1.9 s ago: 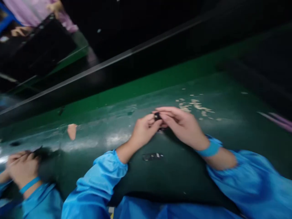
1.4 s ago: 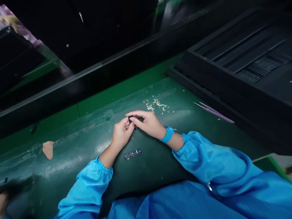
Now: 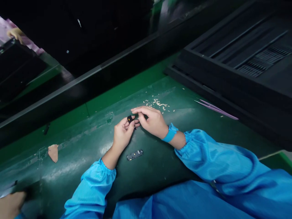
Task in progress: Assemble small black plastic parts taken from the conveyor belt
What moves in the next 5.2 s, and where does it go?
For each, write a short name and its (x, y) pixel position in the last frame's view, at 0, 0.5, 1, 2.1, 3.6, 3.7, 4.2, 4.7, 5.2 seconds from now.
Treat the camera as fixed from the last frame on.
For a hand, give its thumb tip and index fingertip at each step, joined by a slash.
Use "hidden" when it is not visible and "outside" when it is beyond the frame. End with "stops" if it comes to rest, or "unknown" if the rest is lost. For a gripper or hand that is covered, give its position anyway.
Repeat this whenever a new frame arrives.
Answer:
small black plastic part: (131, 120) (132, 120) (132, 121) (132, 159) (133, 154) stops
small black plastic part: (46, 129) (46, 129) (46, 129) (46, 129) (108, 112) (127, 119) (126, 118) (135, 118) (134, 120)
left hand: (136, 121)/(135, 116) (136, 123)/(137, 123) (136, 123)/(137, 123) (110, 111)/(115, 112) (110, 110)/(107, 108) (129, 115)/(126, 111) (129, 117)/(124, 114) (133, 120)/(133, 117) (135, 122)/(134, 126)
right hand: (140, 112)/(133, 114) (133, 121)/(127, 118) (131, 121)/(128, 118) (138, 162)/(137, 159) (140, 113)/(136, 104) (137, 112)/(136, 107) (133, 114)/(131, 111) (135, 116)/(133, 111) (133, 118)/(126, 116)

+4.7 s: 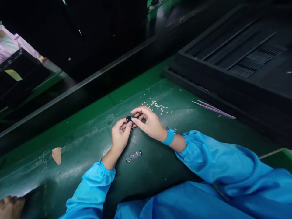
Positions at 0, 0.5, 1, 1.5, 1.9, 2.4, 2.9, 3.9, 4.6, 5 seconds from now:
left hand: (132, 122)/(132, 119) (134, 124)/(134, 128) (133, 124)/(136, 123) (134, 125)/(135, 126) (133, 124)/(135, 121) (133, 124)/(134, 124) (133, 124)/(134, 124) (133, 124)/(135, 124) (134, 124)/(135, 120) (134, 124)/(135, 121)
right hand: (133, 118)/(132, 113) (132, 120)/(126, 119) (132, 121)/(126, 119) (135, 120)/(127, 119) (133, 120)/(127, 118) (131, 120)/(126, 118) (131, 120)/(126, 119) (131, 122)/(126, 119) (135, 117)/(129, 116) (131, 122)/(127, 118)

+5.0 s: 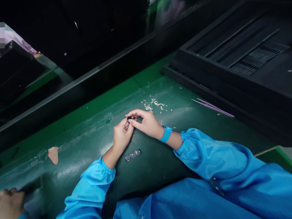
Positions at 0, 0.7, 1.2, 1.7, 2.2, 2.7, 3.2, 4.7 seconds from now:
left hand: (133, 122)/(134, 119) (133, 123)/(134, 121) (132, 123)/(133, 123) (133, 123)/(134, 123) (133, 123)/(134, 123) (135, 121)/(133, 118) (134, 122)/(135, 119) (123, 117)/(122, 117)
right hand: (130, 120)/(127, 116) (130, 120)/(126, 117) (131, 120)/(125, 118) (132, 119)/(126, 118) (131, 121)/(126, 119) (139, 110)/(135, 111) (131, 120)/(128, 118) (133, 124)/(130, 126)

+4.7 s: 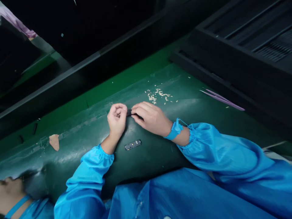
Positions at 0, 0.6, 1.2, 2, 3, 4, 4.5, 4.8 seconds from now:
small black plastic part: (131, 113) (121, 146) (130, 138) stops
small black plastic part: hidden hidden (30, 122) (47, 110) (134, 106) stops
left hand: (124, 107)/(123, 107) (103, 96)/(112, 101) (112, 101)/(108, 98) (55, 111)/(52, 109) (137, 109)/(140, 109) (138, 108)/(138, 106) stops
right hand: (134, 114)/(132, 116) (127, 142)/(120, 144) (128, 144)/(118, 137) (126, 127)/(122, 124) (133, 106)/(127, 102) (141, 102)/(133, 100) (135, 107)/(129, 103) (135, 107)/(128, 103)

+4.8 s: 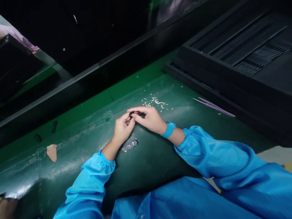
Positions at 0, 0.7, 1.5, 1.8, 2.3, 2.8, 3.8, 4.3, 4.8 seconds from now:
small black plastic part: (131, 116) (132, 116) (131, 122) (128, 150) (130, 146) stops
small black plastic part: (54, 127) (54, 127) (54, 127) (54, 127) (62, 123) (110, 111) (131, 115) stops
left hand: (137, 117)/(138, 114) (136, 118)/(138, 116) (117, 109)/(120, 107) (113, 108)/(116, 107) (68, 121)/(64, 119) (116, 105)/(115, 106) (134, 117)/(133, 123) (134, 118)/(135, 119) (135, 117)/(136, 117)
right hand: (134, 115)/(127, 111) (133, 116)/(128, 113) (134, 124)/(131, 126) (134, 153)/(133, 152) (127, 141)/(125, 137) (140, 115)/(133, 106) (133, 114)/(126, 111) stops

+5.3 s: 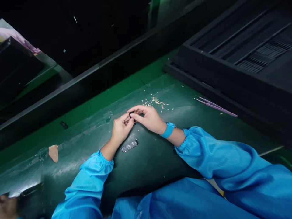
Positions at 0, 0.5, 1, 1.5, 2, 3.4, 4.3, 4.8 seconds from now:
small black plastic part: (131, 116) (131, 115) (128, 117) (128, 149) (130, 146) stops
small black plastic part: (64, 125) (64, 125) (64, 125) (64, 125) (66, 118) (127, 117) (130, 117) (132, 115)
left hand: (134, 118)/(135, 120) (134, 118)/(135, 115) (119, 111)/(122, 113) (117, 108)/(113, 103) (73, 121)/(70, 118) (132, 118)/(134, 119) (133, 118)/(135, 117) (135, 117)/(136, 113)
right hand: (131, 115)/(128, 112) (132, 116)/(130, 112) (133, 120)/(130, 120) (132, 151)/(130, 150) (129, 131)/(124, 128) (132, 115)/(125, 112) (135, 116)/(127, 113) (133, 115)/(128, 112)

